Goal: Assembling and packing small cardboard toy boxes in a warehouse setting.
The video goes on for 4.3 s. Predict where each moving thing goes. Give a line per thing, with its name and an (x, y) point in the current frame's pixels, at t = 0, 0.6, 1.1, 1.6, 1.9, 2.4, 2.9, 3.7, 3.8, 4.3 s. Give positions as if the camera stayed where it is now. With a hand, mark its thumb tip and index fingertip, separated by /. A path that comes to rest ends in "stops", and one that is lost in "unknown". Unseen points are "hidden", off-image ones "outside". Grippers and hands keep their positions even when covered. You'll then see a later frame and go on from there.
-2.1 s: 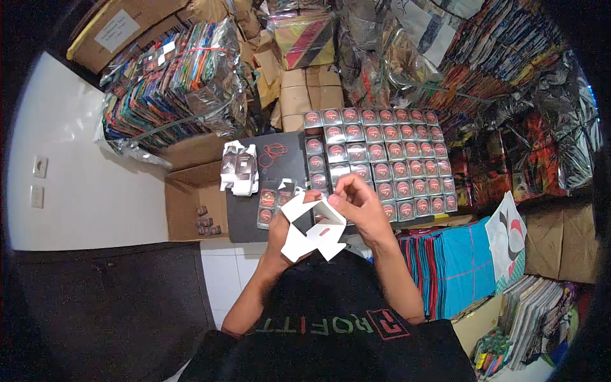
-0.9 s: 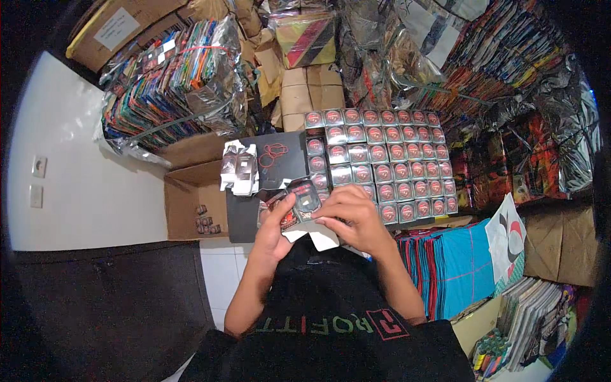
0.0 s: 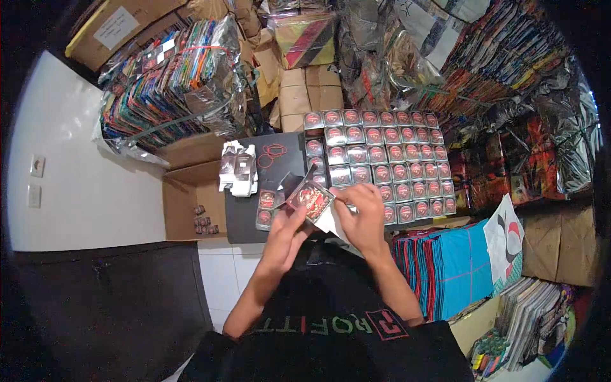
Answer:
small black toy box with red logo: (309, 202) (306, 210) (307, 208) (305, 201) (299, 196) (295, 193) (308, 195) (295, 180) (299, 180) (307, 181)
left hand: (302, 208)/(302, 191) (295, 208)/(293, 201) (308, 213)/(302, 205) (305, 213)/(299, 193) (307, 212)/(293, 187) (302, 207)/(289, 185) (300, 216)/(299, 186) (287, 208)/(279, 174) (296, 212)/(281, 173) (316, 214)/(292, 175)
right hand: (336, 202)/(336, 194) (338, 210)/(333, 201) (328, 223)/(331, 218) (339, 209)/(333, 198) (341, 206)/(336, 193) (328, 219)/(321, 203) (323, 217)/(337, 212) (328, 217)/(326, 207) (326, 218)/(325, 209) (320, 213)/(341, 187)

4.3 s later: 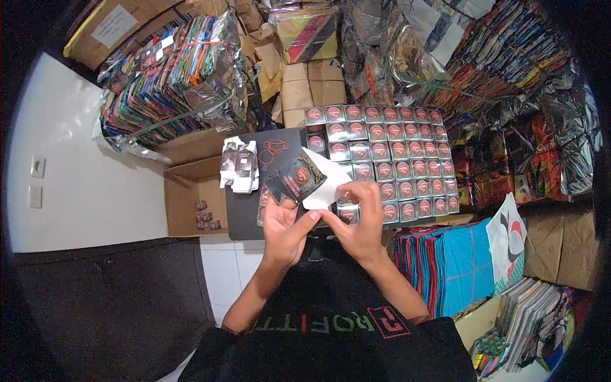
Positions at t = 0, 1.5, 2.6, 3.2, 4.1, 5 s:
small black toy box with red logo: (307, 180) (313, 214) (318, 202) (313, 198) (307, 199) (296, 195)
left hand: (316, 213)/(292, 174) (313, 243)/(323, 228) (312, 227)/(308, 188) (292, 203)/(298, 189) (293, 205)/(297, 180) (289, 202)/(289, 180)
right hand: (321, 212)/(342, 186) (333, 205)/(325, 194) (337, 200)/(336, 190) (337, 198)/(337, 192) (323, 200)/(338, 183) (326, 205)/(325, 187)

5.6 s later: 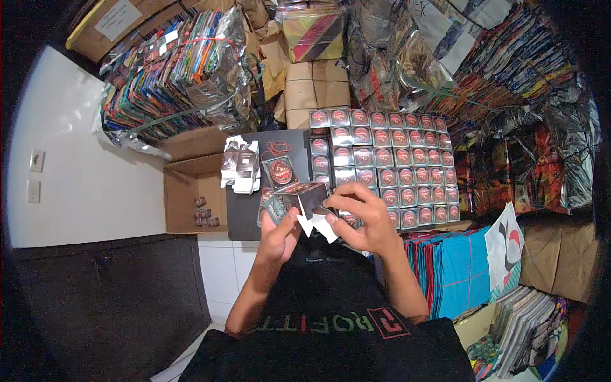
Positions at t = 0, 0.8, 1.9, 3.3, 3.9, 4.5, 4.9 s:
small black toy box with red logo: (301, 203) (299, 196) (288, 203) (285, 204) (296, 208) (298, 209) (300, 211)
left hand: (294, 212)/(292, 189) (307, 213)/(298, 192) (295, 218)/(290, 194) (300, 224)/(292, 202) (301, 230)/(296, 197) (301, 229)/(297, 192) (303, 233)/(301, 194)
right hand: (332, 221)/(329, 202) (326, 207)/(336, 180) (307, 234)/(315, 201) (322, 216)/(322, 206) (317, 221)/(331, 196) (318, 223)/(325, 198) (317, 225)/(326, 199)

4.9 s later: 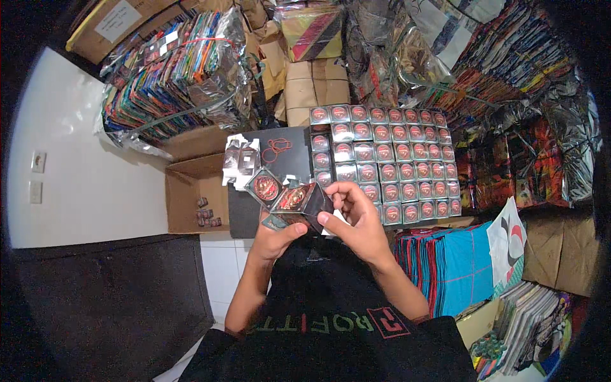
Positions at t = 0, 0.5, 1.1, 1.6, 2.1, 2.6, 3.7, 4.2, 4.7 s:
small black toy box with red logo: (301, 205) (303, 205) (298, 210) (298, 210) (297, 210) (300, 210) (315, 204) (316, 197) (319, 210)
left hand: (304, 227)/(301, 188) (305, 225)/(304, 190) (287, 219)/(292, 190) (291, 220)/(294, 187) (291, 223)/(298, 190) (292, 225)/(302, 192) (313, 228)/(311, 208) (306, 206)/(305, 179) (314, 215)/(314, 190)
right hand: (318, 219)/(326, 192) (319, 219)/(330, 192) (325, 228)/(327, 209) (323, 221)/(328, 208) (323, 233)/(322, 219) (324, 226)/(331, 212) (327, 217)/(334, 181) (332, 225)/(335, 185) (327, 242)/(334, 180)

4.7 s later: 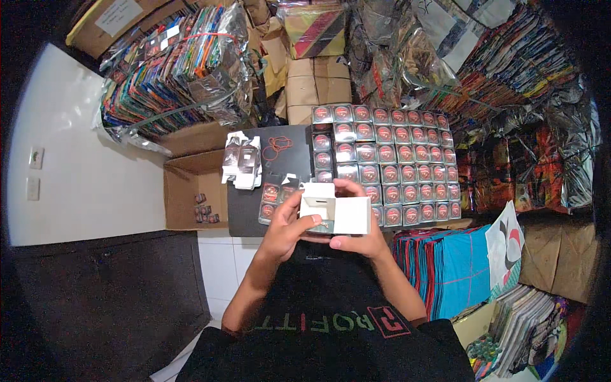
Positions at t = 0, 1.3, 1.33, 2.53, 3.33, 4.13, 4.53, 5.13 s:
small black toy box with red logo: (322, 211) (321, 206) (320, 206) (323, 200) (323, 205) (314, 199) (311, 205) (308, 212)
left hand: (316, 216)/(317, 191) (317, 217)/(312, 188) (320, 219)/(314, 189) (325, 219)/(317, 185) (334, 225)/(325, 193) (317, 220)/(306, 175) (319, 223)/(315, 185) (320, 230)/(313, 188)
right hand: (330, 245)/(338, 181) (349, 210)/(344, 180) (342, 213)/(340, 182) (335, 207)/(343, 190) (343, 200)/(347, 191) (326, 218)/(329, 190) (324, 211)/(331, 190) (325, 220)/(328, 189)

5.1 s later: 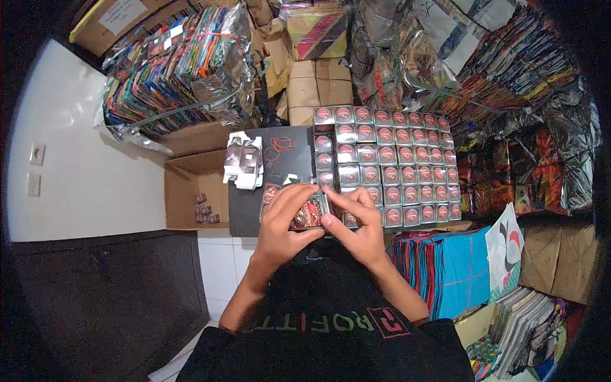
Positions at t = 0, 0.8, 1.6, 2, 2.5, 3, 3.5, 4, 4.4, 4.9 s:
small black toy box with red logo: (309, 211) (322, 205) (326, 229) (326, 229) (331, 230) (314, 174) (323, 146) (324, 143) stops
left hand: (321, 229)/(315, 188) (330, 244)/(314, 188) (323, 229)/(328, 206) (321, 224)/(327, 208) (320, 234)/(326, 204) (308, 178)/(302, 170) (318, 143)/(312, 140) (319, 142)/(311, 139) (320, 141)/(314, 140) (312, 142)/(305, 143)
right hand: (326, 220)/(329, 188) (337, 221)/(339, 195) (332, 223)/(338, 207) (334, 221)/(334, 208) (325, 224)/(337, 185) (331, 187)/(332, 171) (337, 154)/(337, 140) (337, 153)/(339, 136) (337, 155)/(339, 137) (339, 151)/(338, 131)

